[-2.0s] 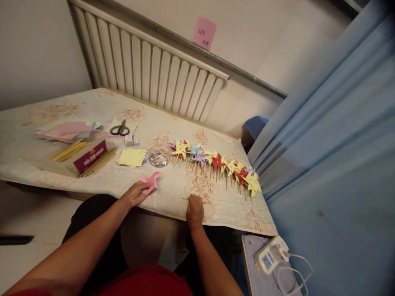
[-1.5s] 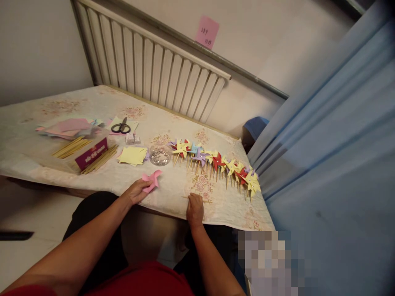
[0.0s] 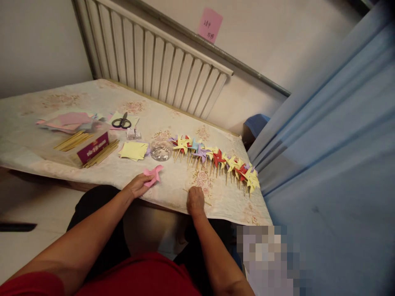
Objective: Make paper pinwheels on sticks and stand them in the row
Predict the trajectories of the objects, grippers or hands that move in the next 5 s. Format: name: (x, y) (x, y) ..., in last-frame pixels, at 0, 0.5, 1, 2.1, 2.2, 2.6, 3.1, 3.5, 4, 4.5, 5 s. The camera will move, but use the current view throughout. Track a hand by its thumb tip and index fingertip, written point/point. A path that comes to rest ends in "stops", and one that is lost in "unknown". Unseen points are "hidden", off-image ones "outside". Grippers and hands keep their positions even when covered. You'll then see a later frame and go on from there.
thin wooden stick: (197, 197) (198, 194) (201, 197) (205, 202) (204, 202) (204, 203) (203, 204) (203, 206) stops
right hand: (193, 192)/(189, 194) (198, 183)/(198, 178) (201, 181)/(203, 174) (206, 181)/(207, 189) (206, 181)/(208, 189) (206, 183)/(207, 190) (205, 185)/(206, 191) (206, 184)/(206, 188) (205, 187)/(204, 184) (207, 185)/(205, 186) (208, 185)/(206, 188)

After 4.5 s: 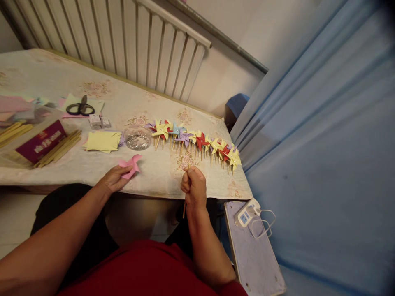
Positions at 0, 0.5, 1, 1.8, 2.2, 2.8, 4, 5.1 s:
pink paper pinwheel head: (131, 165) (131, 165) (131, 165) (132, 165) (131, 165) (132, 165) (131, 165) (154, 180)
thin wooden stick: (186, 192) (186, 192) (185, 193) (186, 193) (186, 193) (186, 194) (186, 193) (167, 199)
left hand: (134, 169)/(133, 163) (134, 168)/(133, 162) (135, 169)/(133, 162) (135, 168)/(133, 162) (135, 169)/(133, 161) (134, 169)/(133, 161) (135, 168)/(134, 159) (158, 178)/(155, 181)
right hand: (188, 169)/(187, 170) (189, 169)/(187, 172) (187, 172)/(185, 169) (187, 173)/(185, 170) (187, 175)/(184, 168) (186, 176)/(184, 170) (187, 175)/(184, 170) (165, 181)/(168, 180)

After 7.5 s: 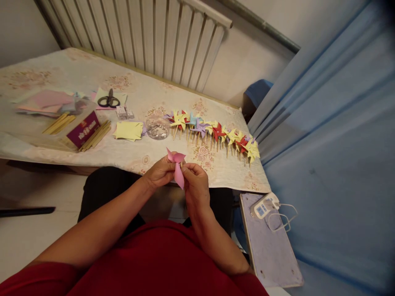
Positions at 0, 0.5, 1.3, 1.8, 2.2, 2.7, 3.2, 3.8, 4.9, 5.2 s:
pink paper pinwheel head: (177, 164) (178, 165) (178, 165) (180, 164) (182, 164) (174, 159) (171, 158) (173, 152) (178, 149) (178, 148)
thin wooden stick: hidden hidden (184, 188) (185, 189) (186, 189) (181, 175) (178, 174) (179, 165) (182, 163) (182, 162)
left hand: (181, 166)/(176, 163) (181, 167)/(178, 162) (182, 166)/(179, 161) (183, 166)/(181, 164) (184, 167)/(179, 168) (176, 159)/(174, 158) (173, 159)/(170, 158) (175, 150)/(172, 150) (166, 148)/(169, 156) (172, 154)/(171, 159)
right hand: (182, 166)/(183, 168) (181, 166)/(184, 168) (180, 168)/(182, 170) (182, 168)/(183, 170) (183, 171)/(184, 172) (182, 179)/(182, 178) (180, 181)/(180, 183) (182, 171)/(180, 172) (184, 168)/(182, 171) (184, 168)/(183, 171)

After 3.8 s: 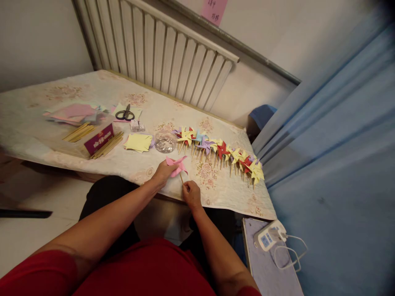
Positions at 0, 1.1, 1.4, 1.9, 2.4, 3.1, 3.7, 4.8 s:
pink paper pinwheel head: (178, 166) (183, 164) (183, 163) (183, 163) (184, 163) (181, 164) (175, 167) (168, 171)
left hand: (180, 165)/(177, 164) (172, 162)/(174, 170) (178, 168)/(175, 173) (180, 170)/(178, 172) (180, 167)/(180, 171) (170, 157)/(170, 153) (160, 159)/(160, 158) (156, 172)/(156, 170)

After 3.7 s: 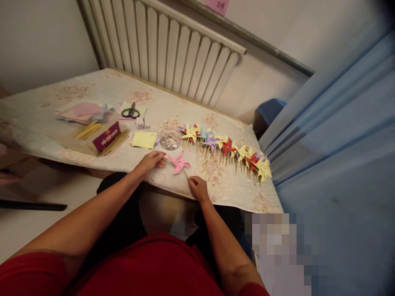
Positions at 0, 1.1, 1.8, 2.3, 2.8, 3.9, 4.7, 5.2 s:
pink paper pinwheel head: (180, 164) (173, 168) (172, 169) (173, 168) (174, 166) (179, 159) (185, 162) (186, 163)
left hand: (165, 155)/(165, 155) (162, 169)/(161, 167) (162, 168)/(161, 168) (162, 168)/(161, 168) (163, 167)/(162, 161) (186, 175)/(184, 177) (188, 180)/(183, 181) (189, 180)/(184, 182)
right hand: (190, 180)/(187, 181) (190, 182)/(187, 183) (190, 181)/(187, 183) (190, 181)/(188, 183) (190, 181)/(188, 182) (185, 178)/(185, 180) (193, 169)/(191, 173) (192, 171)/(192, 171)

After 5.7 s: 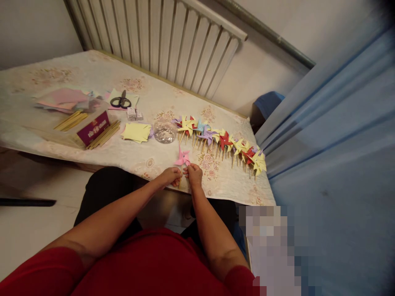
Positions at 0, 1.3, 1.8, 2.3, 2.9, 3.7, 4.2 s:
pink paper pinwheel head: (183, 159) (182, 166) (185, 170) (187, 170) (187, 169) (185, 164) (186, 146)
thin wooden stick: (180, 174) (171, 184) (174, 187) (175, 186) (176, 186) (176, 180) (180, 162)
left hand: (185, 176)/(180, 177) (176, 183)/(172, 185) (178, 187)/(174, 188) (178, 187)/(176, 188) (179, 187)/(176, 188) (180, 182)/(175, 185) (184, 162)/(180, 166)
right hand: (188, 166)/(186, 166) (198, 167)/(197, 167) (197, 169)/(196, 167) (197, 169)/(196, 167) (197, 169)/(196, 167) (200, 169)/(199, 165) (198, 172)/(195, 171)

